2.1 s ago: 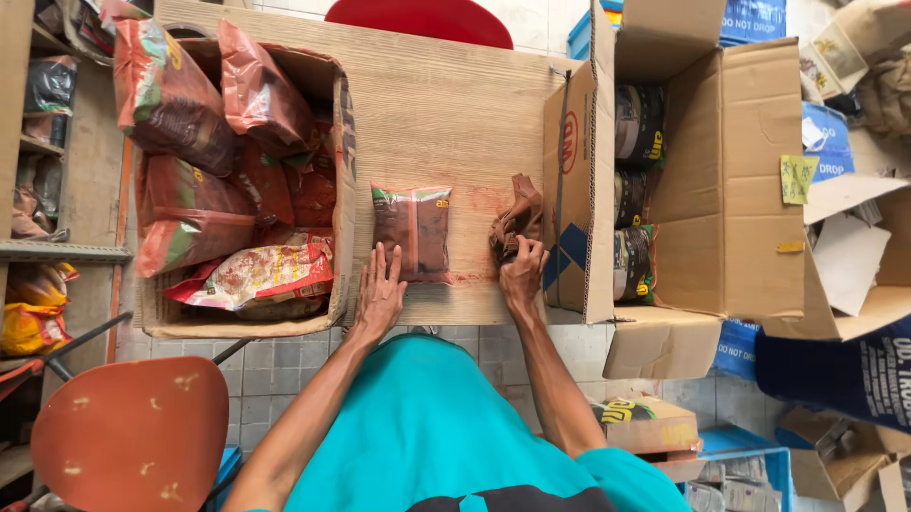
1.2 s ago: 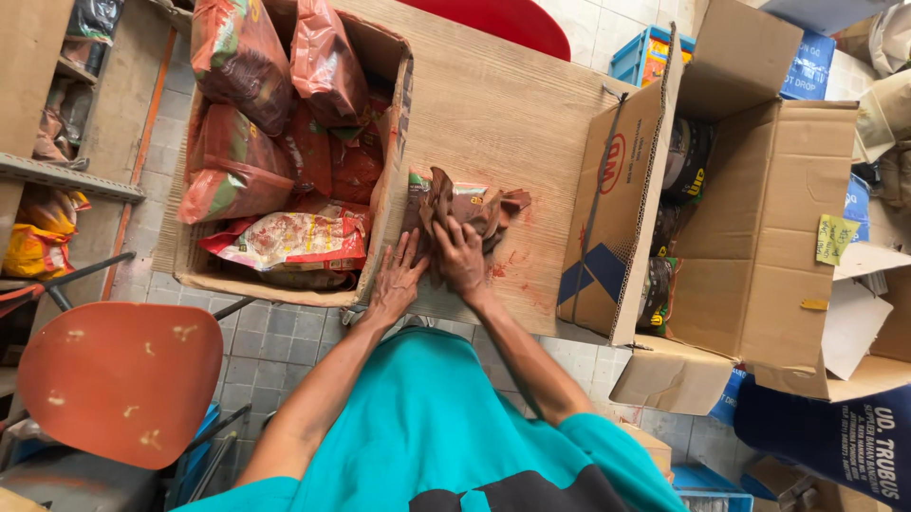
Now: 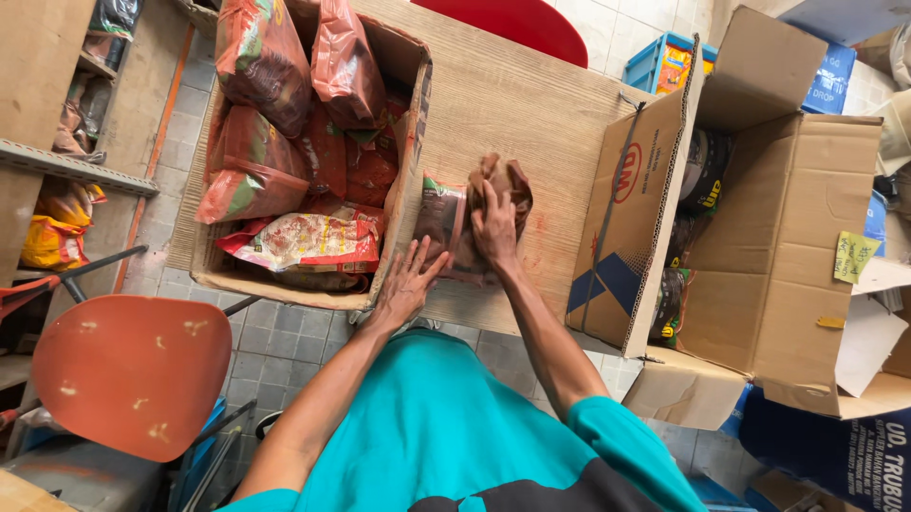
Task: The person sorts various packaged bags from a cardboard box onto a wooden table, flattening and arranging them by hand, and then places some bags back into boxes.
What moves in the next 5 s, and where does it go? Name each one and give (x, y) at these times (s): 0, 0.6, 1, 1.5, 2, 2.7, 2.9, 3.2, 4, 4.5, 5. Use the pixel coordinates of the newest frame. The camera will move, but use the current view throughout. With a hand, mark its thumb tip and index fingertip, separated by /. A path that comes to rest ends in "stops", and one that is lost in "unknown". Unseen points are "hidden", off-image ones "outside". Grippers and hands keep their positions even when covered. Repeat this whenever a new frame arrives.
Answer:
brown cloth rag: (500, 199) (483, 208) (475, 206) (478, 209) (502, 211) (484, 215) (469, 239) (478, 216) (489, 255) (503, 253) (504, 257)
left hand: (441, 285)/(453, 256) (442, 288)/(450, 258) (442, 290)/(448, 262) (436, 294)/(446, 263) (434, 291)/(446, 260) (431, 293)/(441, 257) (428, 287)/(438, 260) (425, 287)/(435, 259) (433, 241)/(443, 209) (455, 232)/(454, 200) (453, 234)/(453, 201)
right hand: (479, 218)/(486, 182) (440, 200)/(437, 182) (436, 205)/(434, 192) (441, 215)/(439, 207) (478, 217)/(479, 201) (449, 215)/(441, 201) (429, 263)/(429, 252) (433, 215)/(429, 204) (444, 300)/(430, 285) (478, 284)/(470, 267) (477, 289)/(467, 273)

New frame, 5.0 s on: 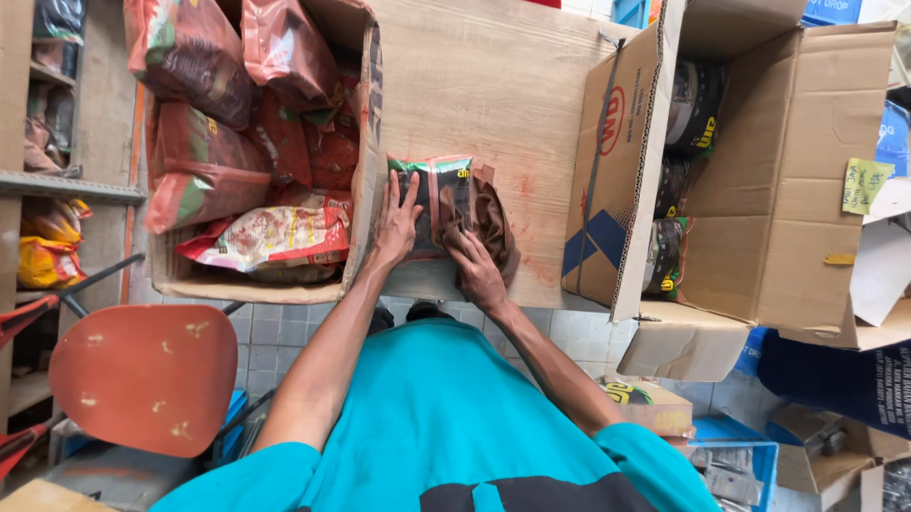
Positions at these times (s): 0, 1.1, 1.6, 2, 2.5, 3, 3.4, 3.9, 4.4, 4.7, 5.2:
black plastic packet with green trim: (430, 206) (431, 200) (430, 203) (427, 208) (421, 201) (423, 204) (427, 203) (434, 201) (438, 204) (477, 203) (424, 193)
brown cloth rag: (481, 228) (456, 209) (449, 239) (479, 202) (444, 185) (468, 196) (475, 196) (514, 201) (520, 211) stops
left hand: (426, 209)/(421, 174) (418, 258)/(394, 221) (409, 267)/(398, 229) (412, 267)/(395, 222) (416, 252)/(412, 212) (412, 254)/(411, 215) (414, 259)/(408, 217) (424, 230)/(406, 195) (439, 217)/(413, 187) (467, 190)/(458, 174) (425, 205)/(400, 204)
right hand: (457, 264)/(445, 249) (422, 232)/(409, 223) (396, 264)/(390, 258) (464, 207)/(457, 186) (398, 168)/(389, 157) (434, 213)/(424, 188) (446, 214)/(436, 184) (518, 210)/(513, 198) (433, 205)/(455, 197) (467, 208)/(470, 207) (422, 216)/(451, 209)

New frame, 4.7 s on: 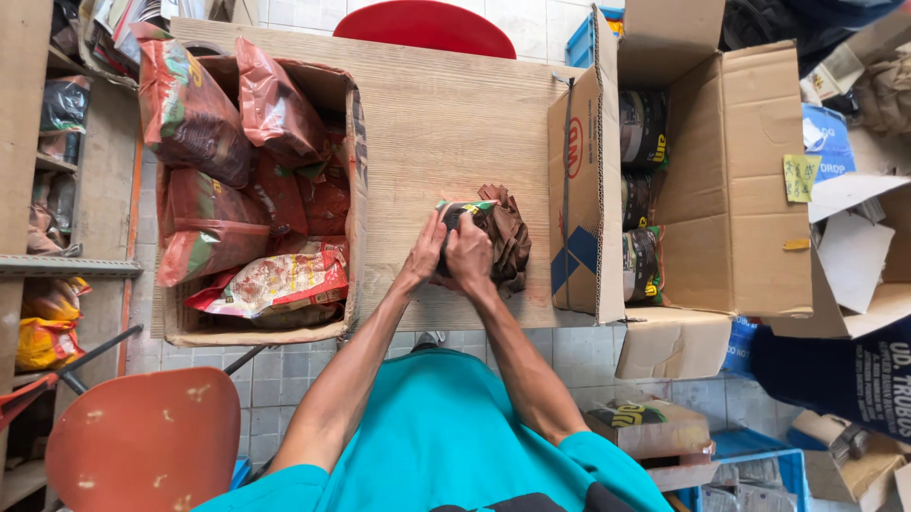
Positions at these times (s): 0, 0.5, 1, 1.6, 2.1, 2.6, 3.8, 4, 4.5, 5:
black plastic packet with green trim: (461, 235) (411, 232) (417, 244) (411, 242) (412, 248) (413, 241) (412, 264) (414, 262) (420, 232) (414, 236)
brown cloth rag: (505, 236) (505, 236) (505, 236) (447, 226) (422, 229) (412, 221) (433, 223) (459, 206) (455, 232) (464, 214)
left hand: (450, 223)/(441, 210) (413, 242)/(390, 244) (401, 284)/(381, 248) (418, 286)/(404, 253) (421, 290)/(412, 265) (422, 291)/(414, 265) (417, 275)/(386, 242) (436, 312)/(420, 256) (434, 284)/(423, 232) (439, 289)/(424, 229)
right hand: (453, 240)/(455, 239) (412, 252)/(438, 244) (437, 277)/(446, 268) (435, 272)/(433, 238) (415, 260)/(406, 241) (375, 255)/(377, 242) (429, 248)/(427, 236) (461, 214)/(470, 188) (445, 257)/(452, 231) (447, 217)/(450, 186)

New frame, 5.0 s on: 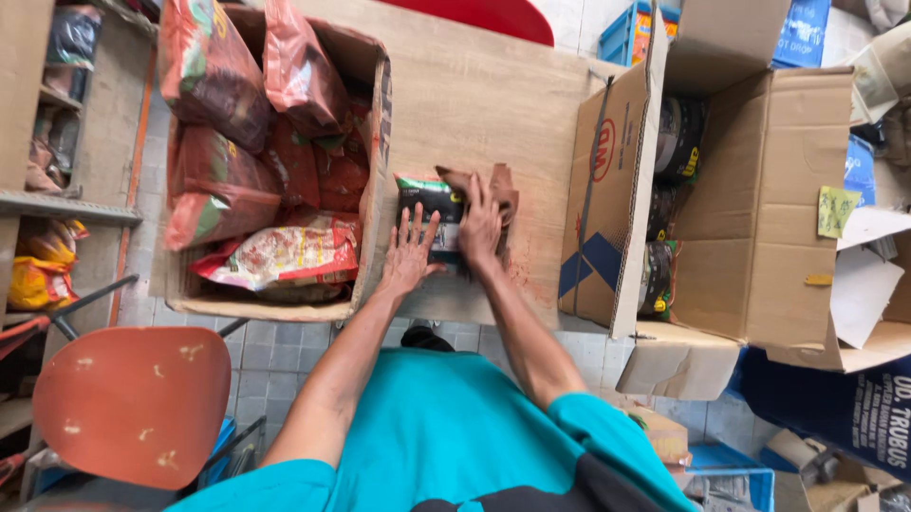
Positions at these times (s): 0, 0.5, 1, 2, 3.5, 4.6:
black plastic packet with green trim: (430, 222) (436, 219) (440, 218) (439, 214) (434, 224) (458, 220)
brown cloth rag: (485, 206) (484, 242) (468, 249) (454, 226) (508, 222) (512, 232)
left hand: (448, 278)/(442, 216) (447, 279)/(445, 215) (429, 209)/(476, 208) (427, 216)/(467, 208) (423, 237)/(395, 217) (436, 231)/(425, 214)
right hand: (466, 207)/(474, 175) (469, 262)/(464, 232) (441, 269)/(425, 246) (427, 246)/(414, 234) (491, 237)/(500, 202) (467, 236)/(485, 227)

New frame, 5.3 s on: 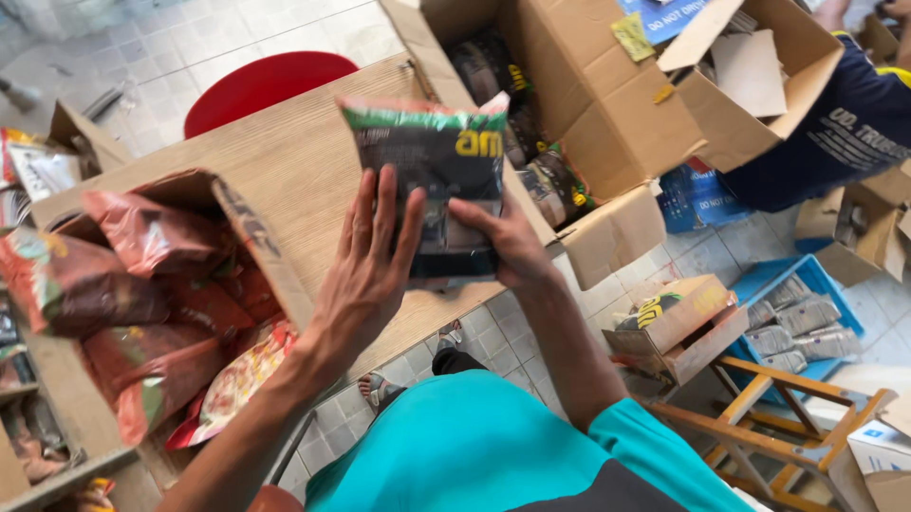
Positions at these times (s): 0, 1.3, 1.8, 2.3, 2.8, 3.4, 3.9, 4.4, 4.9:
black plastic packet with green trim: (431, 189) (522, 147) (518, 124) stops
small open cardboard box of dusty packets: (178, 327) (178, 327) (178, 327) (178, 327) (223, 313) (230, 312) (219, 349) (196, 357) (172, 346)
left hand: (406, 257)/(420, 203) (492, 167)/(519, 139) (499, 156)/(519, 129) (325, 335)/(327, 311) (136, 399)/(97, 377) (166, 383)/(136, 349) (158, 434)/(127, 398) (126, 445)/(100, 409) (101, 429)/(72, 393)
right hand: (445, 210)/(457, 188) (510, 183)/(537, 179) (514, 222)/(500, 202) (358, 305)/(354, 280) (322, 312)/(331, 270) (324, 312)/(317, 271) (317, 339)/(312, 298) (293, 350)/(288, 309) (270, 341)/(267, 300)

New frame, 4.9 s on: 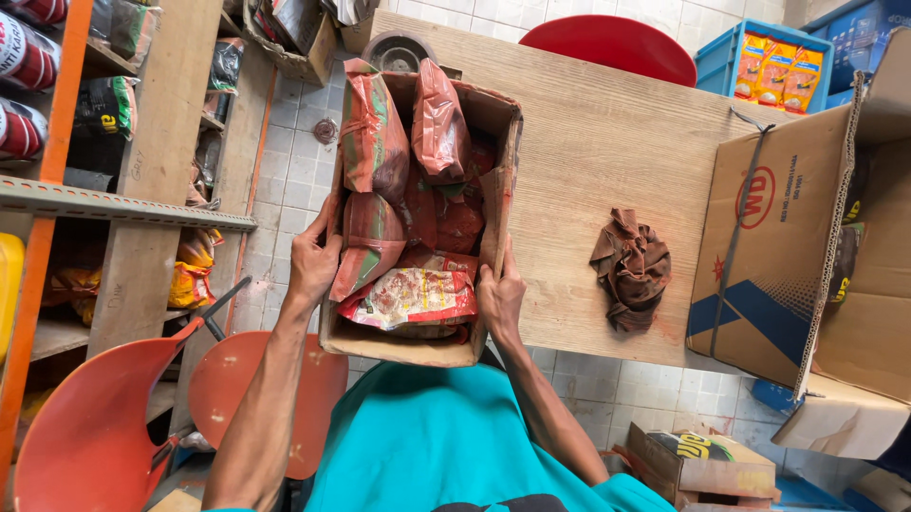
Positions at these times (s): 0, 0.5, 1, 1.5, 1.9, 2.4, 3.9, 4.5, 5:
small open cardboard box of dusty packets: (420, 222) (420, 196) (420, 206) stops
red-dusted plastic packet with yellow logo: (374, 132) (374, 132) (374, 132) (381, 112) (354, 100) (417, 138) (478, 265) (458, 256) (447, 290)
left hand: (337, 250)/(336, 205) (337, 219)/(335, 176) (351, 213)/(353, 177) (412, 115)/(349, 50) (417, 101)/(375, 60) (417, 123)/(396, 86) (484, 216)/(488, 182) (483, 165)/(466, 138) (462, 185)/(463, 146)
right hand: (486, 276)/(506, 240) (483, 251)/(504, 216) (493, 264)/(506, 242) (349, 186)/(389, 117) (388, 135)/(411, 96) (476, 133)/(472, 164) (500, 180)/(435, 176) (501, 176)/(444, 189) (492, 204)/(464, 199)

